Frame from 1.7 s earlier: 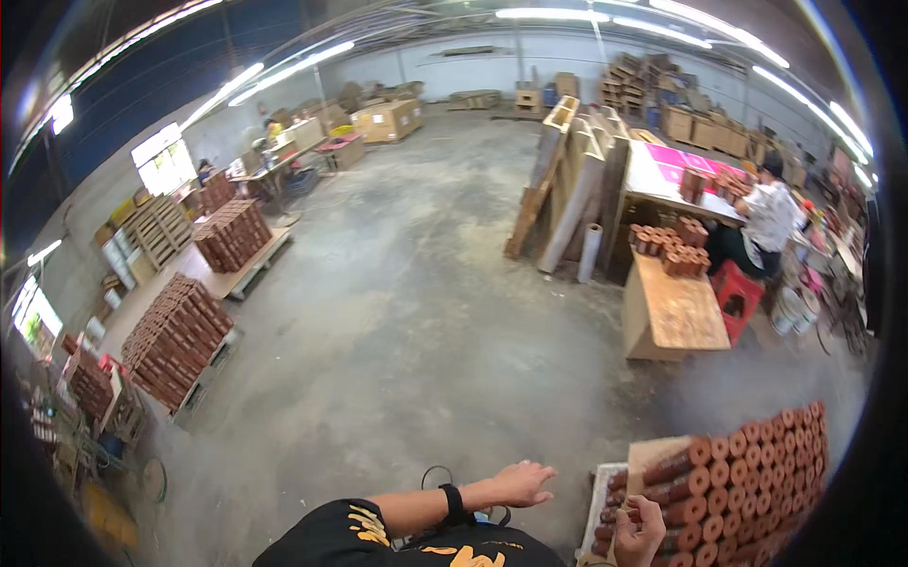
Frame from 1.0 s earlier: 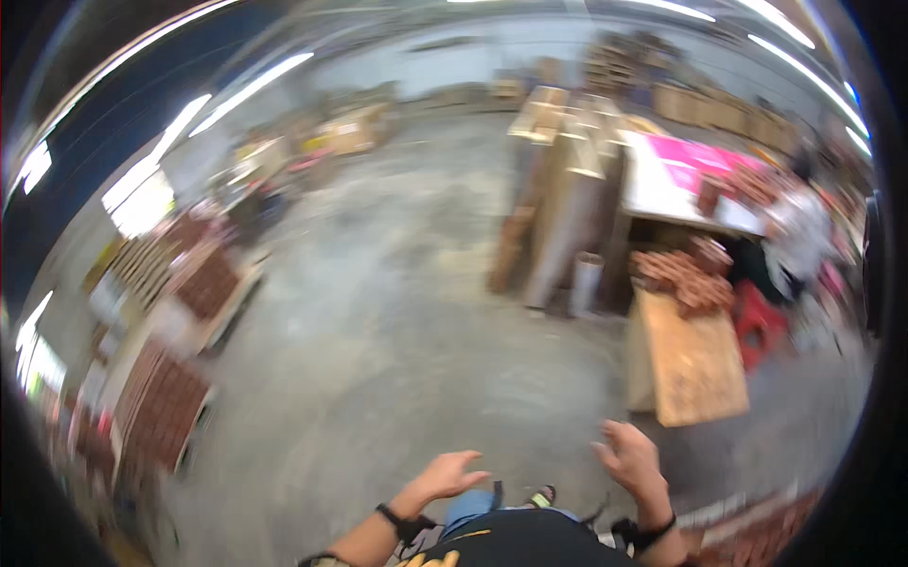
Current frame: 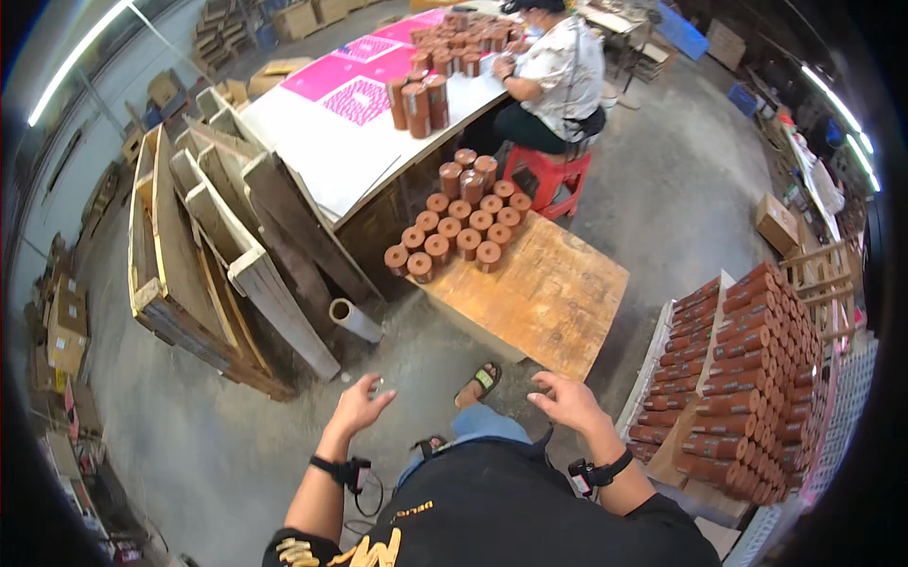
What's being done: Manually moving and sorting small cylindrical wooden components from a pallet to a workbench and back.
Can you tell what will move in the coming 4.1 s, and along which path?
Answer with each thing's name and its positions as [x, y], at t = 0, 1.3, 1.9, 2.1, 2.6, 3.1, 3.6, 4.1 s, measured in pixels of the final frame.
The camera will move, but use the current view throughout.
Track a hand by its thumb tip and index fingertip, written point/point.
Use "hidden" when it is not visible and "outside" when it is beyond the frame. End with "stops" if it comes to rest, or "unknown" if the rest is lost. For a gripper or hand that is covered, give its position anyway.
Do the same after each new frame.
bunch of brown bored cylinders: [417, 257] [421, 261] [419, 265] [419, 267] [386, 277] [355, 291] hidden hidden
left hand: [393, 394]/[376, 377] [420, 289]/[407, 261] [427, 290]/[435, 275] [428, 288]/[434, 276] [386, 309]/[397, 289] [350, 321]/[356, 303] [359, 315]/[366, 296] [366, 300]/[363, 276]
right hand: [530, 397]/[534, 380] [480, 342]/[493, 336] [465, 308]/[475, 303] [477, 284]/[489, 275] [469, 261]/[490, 248] [469, 257]/[488, 244] [472, 271]/[481, 257] [475, 270]/[479, 259]

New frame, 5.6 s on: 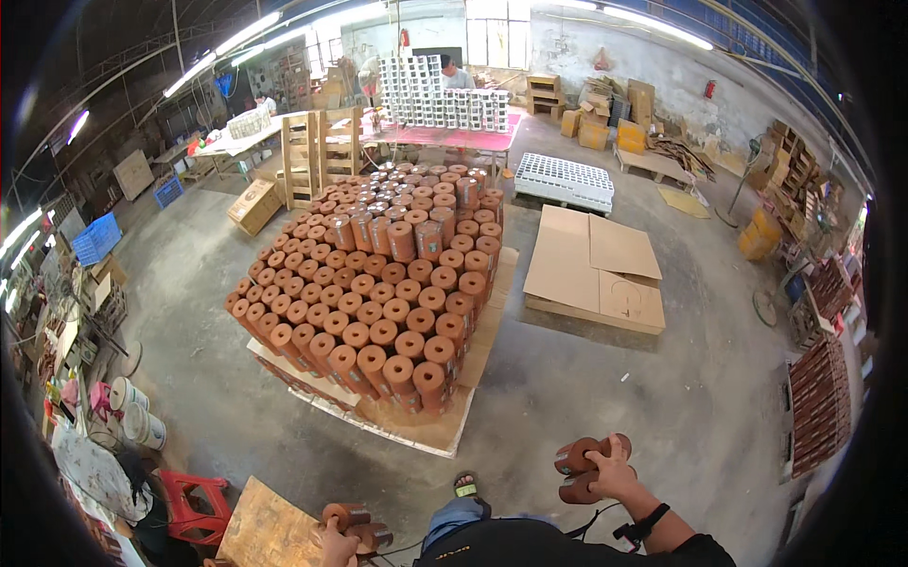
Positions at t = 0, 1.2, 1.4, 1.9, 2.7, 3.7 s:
bunch of brown bored cylinders: [355, 529] [470, 412] [466, 392] [477, 390] [517, 280] [495, 249]
bunch of brown bored cylinders: [590, 468] [496, 224] [482, 224] [482, 230] [489, 210] [486, 213]
left hand: [363, 535]/[342, 517] [489, 412]/[450, 411] [481, 390]/[446, 386] [493, 384]/[454, 385] [535, 265]/[504, 265] [514, 217]/[488, 215]
right hand: [590, 487]/[586, 456] [517, 210]/[493, 215] [497, 208]/[474, 218] [495, 207]/[468, 211] [491, 193]/[490, 191] [498, 217]/[496, 237]

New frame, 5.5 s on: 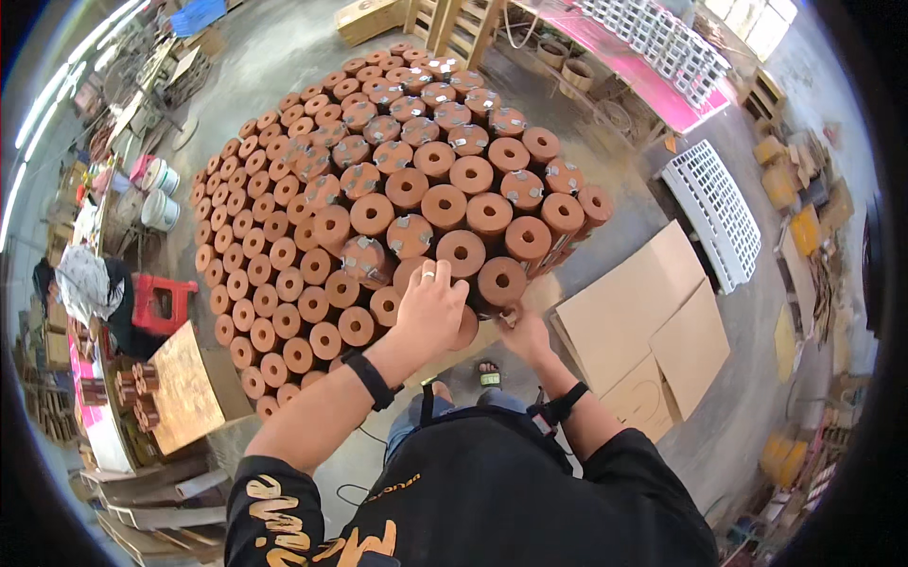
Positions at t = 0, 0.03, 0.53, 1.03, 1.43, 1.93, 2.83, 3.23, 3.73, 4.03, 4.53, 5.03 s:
pair of taped brown cylinders: hidden hidden hidden hidden hidden [126, 384] [126, 384] [126, 384] [128, 382] [136, 382] [141, 383] [140, 411]
left hand: [450, 311]/[450, 294] [451, 312]/[451, 292] [403, 343]/[380, 320] [352, 522]/[345, 520] outside outside [176, 511]/[173, 509] [138, 445]/[129, 435] [131, 382]/[125, 373] [138, 389]/[131, 375] stops
right hand: [497, 316]/[508, 312] [497, 320]/[508, 316] [460, 338]/[469, 338] [428, 361]/[431, 359] [353, 393]/[353, 390] [278, 463]/[284, 453] [182, 441]/[184, 431] [167, 436]/[164, 420] [139, 400]/[128, 380] [146, 400]/[139, 382] [148, 394]/[143, 382] [150, 431]/[144, 411]

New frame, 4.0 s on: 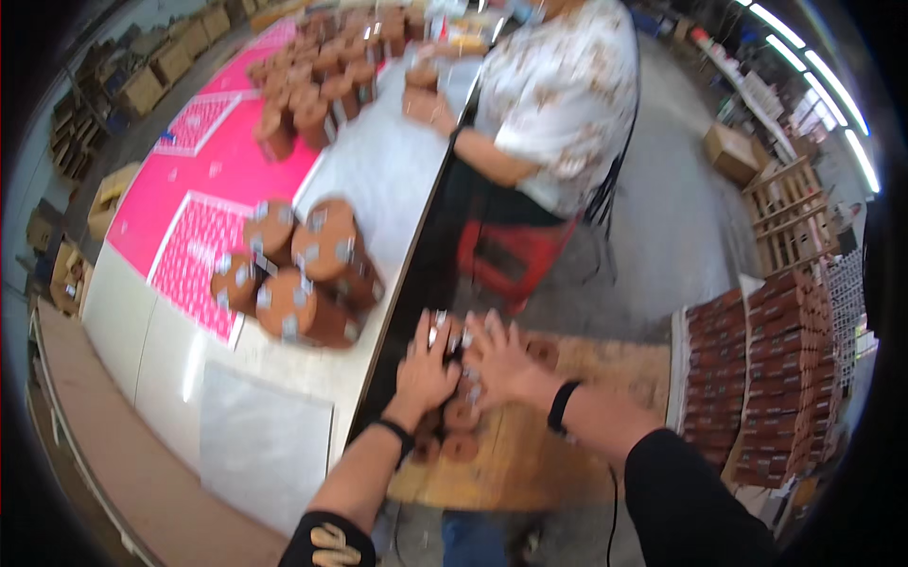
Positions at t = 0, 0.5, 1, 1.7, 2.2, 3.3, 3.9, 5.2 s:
pair of taped brown cylinders: [437, 337] [431, 338] [445, 342] [621, 503] [719, 502] [739, 551] [749, 550] [810, 410]
pair of taped brown cylinders: [474, 357] [469, 361] [553, 466] outside hidden [822, 383] [813, 380] [833, 382]
left hand: [451, 367]/[444, 323] [452, 354]/[421, 315] [457, 363]/[439, 318] [627, 500]/[626, 451] [721, 495]/[733, 459] [735, 551]/[723, 553] [744, 551]/[733, 556] [810, 406]/[808, 392]
right hand: [481, 411]/[465, 355] [479, 394]/[463, 356] [542, 508]/[555, 464] outside/[696, 566] [752, 558]/[771, 535] [821, 403]/[822, 379] [817, 395]/[815, 375] [804, 434]/[794, 438]

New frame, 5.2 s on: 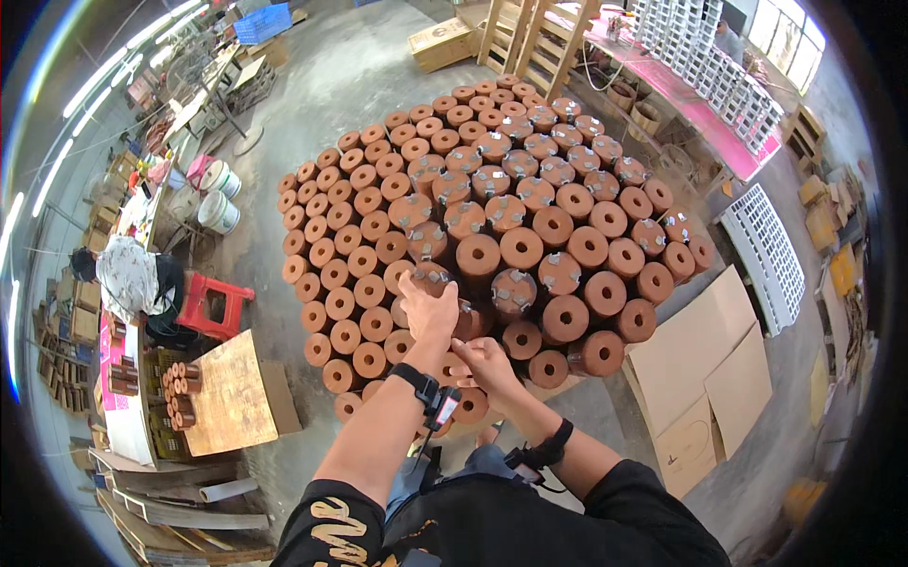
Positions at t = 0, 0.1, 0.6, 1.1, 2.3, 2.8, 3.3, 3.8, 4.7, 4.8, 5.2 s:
bunch of four brown bored cylinders: hidden hidden hidden hidden [168, 414] [180, 412] [183, 412] [181, 412] [183, 414] [188, 421] [208, 432]
bunch of four brown bored cylinders: hidden hidden hidden hidden [187, 375] [187, 375] [189, 373] [195, 373] [209, 412] [225, 440] [301, 531]
left hand: [450, 285]/[406, 274] [451, 282]/[411, 272] [430, 315]/[417, 300] [306, 499]/[305, 486] [188, 446]/[181, 440] [198, 420]/[192, 405] [199, 421]/[197, 407] [199, 422]/[195, 407] [198, 423]/[195, 411] [201, 428]/[198, 417] [216, 452]/[215, 446]
right hand: [454, 344]/[465, 350] [465, 332]/[471, 343] [485, 329]/[500, 316] [318, 481]/[318, 474] [232, 429]/[233, 416] [219, 461]/[223, 450] [195, 380]/[192, 361] [198, 385]/[195, 365] [211, 419]/[207, 407] [224, 441]/[222, 428] [295, 531]/[297, 517]

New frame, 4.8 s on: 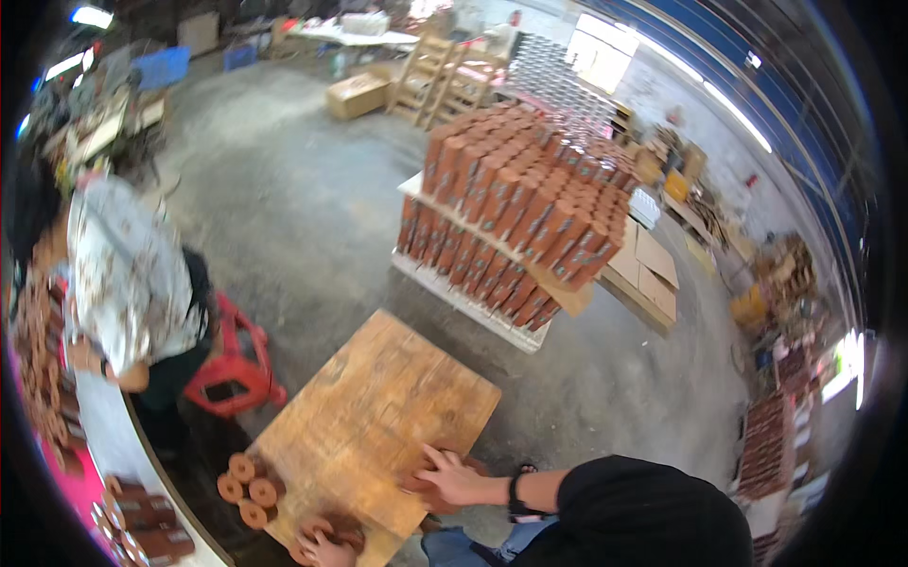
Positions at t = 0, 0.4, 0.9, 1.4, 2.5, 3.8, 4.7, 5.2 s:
bunch of four brown bored cylinders: [326, 540] [390, 512] [465, 467] [495, 379] [555, 206] [602, 185] [590, 178] [602, 187]
bunch of four brown bored cylinders: [441, 481] [624, 416] [671, 293] [644, 203] [615, 202] [616, 194] stops
left hand: [342, 540]/[318, 531] [408, 542]/[389, 541] [451, 483]/[437, 482] [475, 408]/[466, 398] [539, 229]/[520, 207] [591, 198]/[585, 186] [578, 192]/[577, 182] [592, 203]/[590, 193]
right hand: [439, 485]/[417, 474] [620, 427]/[607, 413] [667, 300]/[665, 278] [640, 201]/[640, 189] [608, 196]/[608, 189] [635, 225]/[635, 224] [626, 249]/[622, 248] [618, 232]/[611, 232]

